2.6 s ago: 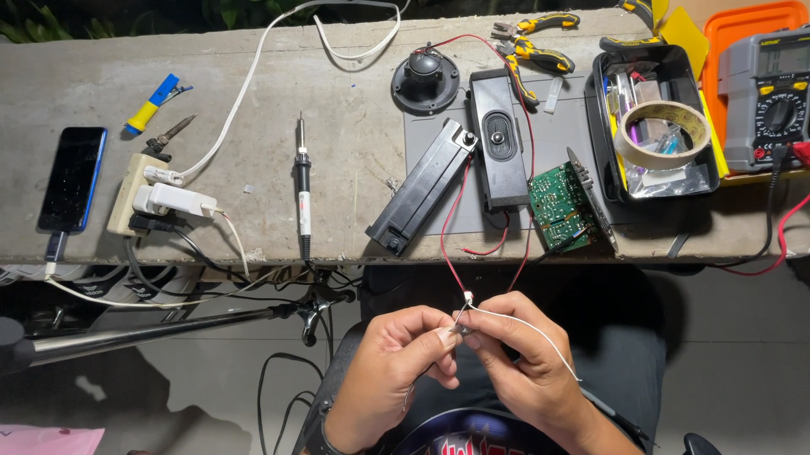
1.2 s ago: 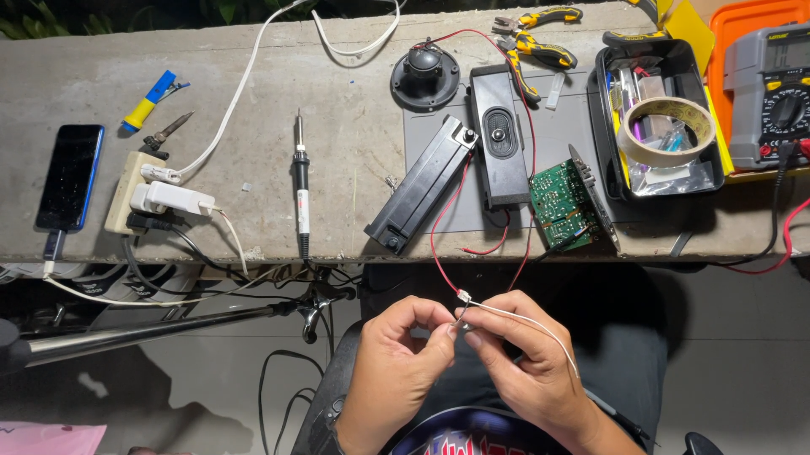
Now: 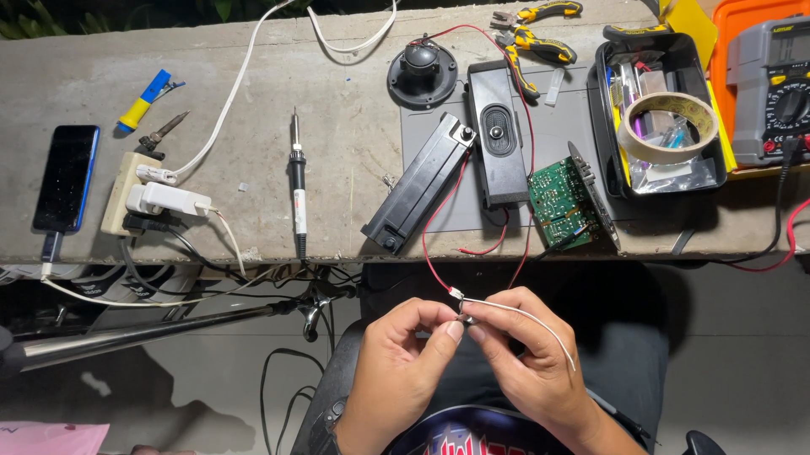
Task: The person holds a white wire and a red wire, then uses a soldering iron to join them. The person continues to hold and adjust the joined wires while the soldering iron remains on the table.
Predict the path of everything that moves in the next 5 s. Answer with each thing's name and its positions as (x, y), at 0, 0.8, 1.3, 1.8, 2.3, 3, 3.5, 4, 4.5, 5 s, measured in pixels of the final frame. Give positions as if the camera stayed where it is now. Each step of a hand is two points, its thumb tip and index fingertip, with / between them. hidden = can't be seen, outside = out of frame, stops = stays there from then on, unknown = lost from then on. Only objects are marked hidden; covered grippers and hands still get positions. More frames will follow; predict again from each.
red and white wires with connector: (457, 294) (450, 293) (441, 293) (438, 294) (447, 291) (454, 301) (466, 298) (464, 299) (467, 300) (457, 292)
slim metal craft knife: (471, 321) (466, 325) (465, 325) (464, 325) (498, 331) (509, 325) (515, 326) (513, 323) (513, 321) (523, 310)
left hand: (458, 327)/(461, 326) (447, 325)/(451, 336) (442, 328)/(444, 342) (441, 331)/(444, 345) (455, 323)/(458, 334) (475, 339)/(469, 344) (476, 321)/(475, 317) (475, 323)/(473, 318) (474, 323)/(476, 321) (471, 311)/(471, 312)
right hand: (471, 327)/(463, 305) (470, 330)/(460, 311) (467, 331)/(455, 311) (466, 331)/(454, 313) (470, 337)/(459, 317) (477, 328)/(480, 341) (480, 326)/(479, 337) (477, 323)/(478, 333) (476, 325)/(477, 331) (478, 316)/(479, 317)

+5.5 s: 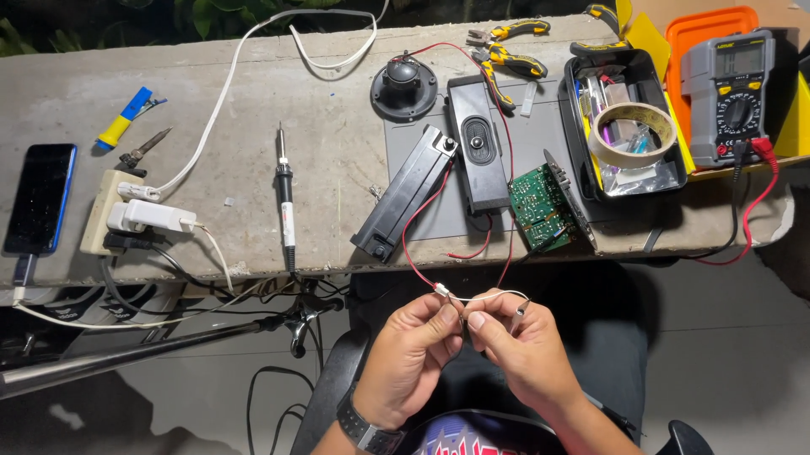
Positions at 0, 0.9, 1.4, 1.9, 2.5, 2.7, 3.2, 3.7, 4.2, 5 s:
red and white wires with connector: (442, 291) (450, 293) (446, 293) (449, 289) (458, 293) (461, 295) (458, 285) (462, 288) (448, 278) (450, 290)
slim metal craft knife: (518, 317) (514, 331) (509, 334) (516, 330) (519, 313) (516, 314) (536, 308) (526, 315) (537, 311) (511, 318)
left hand: (456, 309)/(455, 314) (458, 315)/(462, 320) (457, 321)/(460, 322) (464, 307)/(465, 307) (468, 309)/(470, 310) (471, 311)/(470, 313) (473, 299)/(478, 304) (473, 302)/(476, 310) (462, 289)/(467, 304) (458, 311)/(455, 310)
right hand: (471, 317)/(465, 321) (470, 327)/(470, 324) (459, 328)/(461, 330) (472, 319)/(469, 318) (474, 319)/(473, 323) (477, 323)/(477, 325) (485, 309)/(486, 306) (486, 312)/(482, 314) (501, 312)/(511, 337) (480, 318)/(473, 311)

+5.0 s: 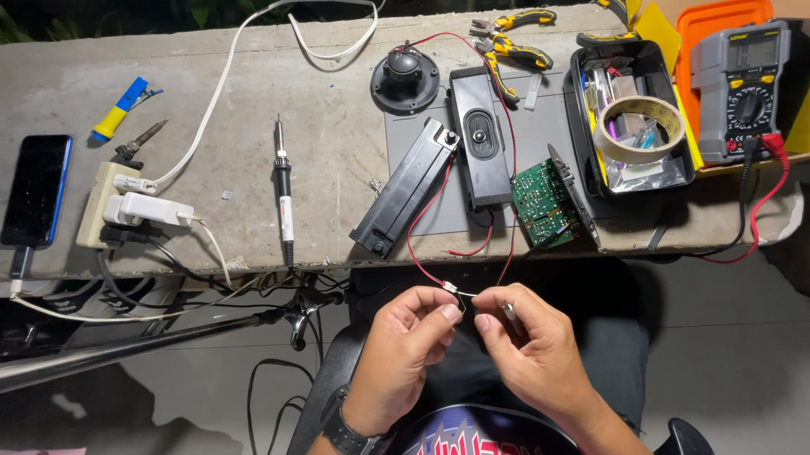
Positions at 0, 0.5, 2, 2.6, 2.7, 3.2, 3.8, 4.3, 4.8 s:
slim metal craft knife: (513, 317) (492, 312) (469, 319) (469, 317) (468, 317) (469, 317) (469, 316) (472, 309) (508, 321)
left hand: (459, 310)/(456, 309) (467, 326)/(465, 313) (459, 321)/(459, 311) (461, 318)/(459, 311) (461, 318)/(460, 313) (461, 318)/(458, 313) (462, 319)/(458, 317) (456, 319)/(459, 317) (460, 321)/(464, 324)
right hand: (481, 318)/(474, 310) (487, 319)/(470, 311) (471, 322)/(459, 308) (471, 320)/(459, 305) (472, 320)/(460, 305) (471, 319)/(459, 304) (472, 320)/(460, 305) (482, 313)/(461, 298) (474, 317)/(469, 316)

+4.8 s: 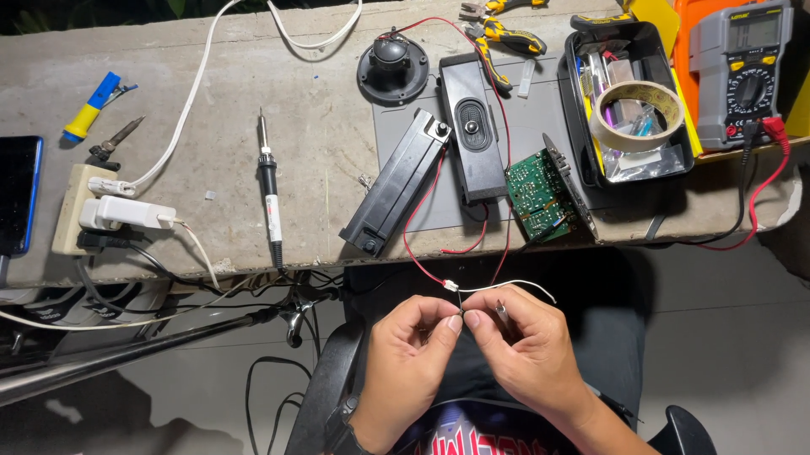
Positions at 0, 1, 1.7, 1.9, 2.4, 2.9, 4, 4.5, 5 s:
red and white wires with connector: (452, 287) (456, 288) (456, 292) (462, 292) (446, 270) (456, 266) (471, 263) stops
slim metal craft knife: (505, 317) (528, 322) (515, 335) (515, 327) (486, 266) (497, 267) (485, 292) stops
left hand: (456, 319)/(460, 321) (460, 320)/(460, 323) (466, 328)/(467, 328) (447, 318)/(455, 318) (447, 309)/(450, 308) (459, 292)/(463, 294) (472, 296)/(476, 287) (475, 295)/(480, 288) (473, 296)/(474, 294)
right hand: (470, 314)/(465, 314) (503, 312)/(500, 338) (472, 311)/(459, 297) (474, 304)/(464, 300) (458, 273)/(444, 231) (473, 276)/(471, 218) (492, 296)/(483, 285) (494, 296)/(483, 287) (490, 302)/(481, 291)

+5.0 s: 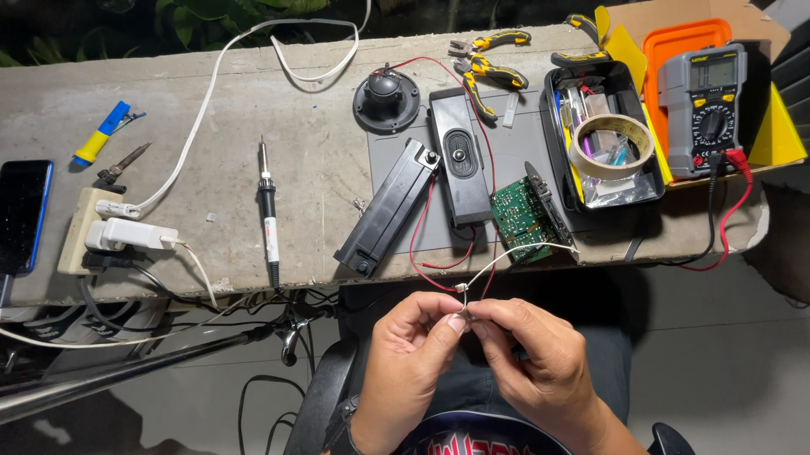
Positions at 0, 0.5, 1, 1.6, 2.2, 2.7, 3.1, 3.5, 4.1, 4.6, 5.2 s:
red and white wires with connector: (462, 288) (462, 289) (458, 288) (455, 289) (455, 290) (456, 293) (455, 295) (456, 303) (457, 301) (458, 316) (447, 316)
slim metal craft knife: (473, 318) (473, 319) (474, 317) (473, 318) (473, 319) (473, 321) (503, 330) (507, 325) (520, 321) (507, 336) (494, 326)
left hand: (462, 317)/(463, 315) (464, 322)/(463, 314) (466, 320)/(463, 316) (463, 319)/(459, 318) (464, 321)/(457, 321) (456, 321)/(459, 318) (459, 324)/(463, 325) (466, 330)/(470, 331) (460, 321)/(458, 324) (457, 339)/(458, 343) (438, 330)/(440, 329)
right hand: (477, 323)/(468, 313) (478, 323)/(469, 313) (478, 323)/(472, 312) (476, 323)/(470, 312) (475, 324)/(468, 314) (482, 324)/(464, 311) (473, 322)/(467, 319) (480, 325)/(480, 331) (506, 325)/(503, 355) (463, 331)/(457, 314) (448, 324)/(442, 321)

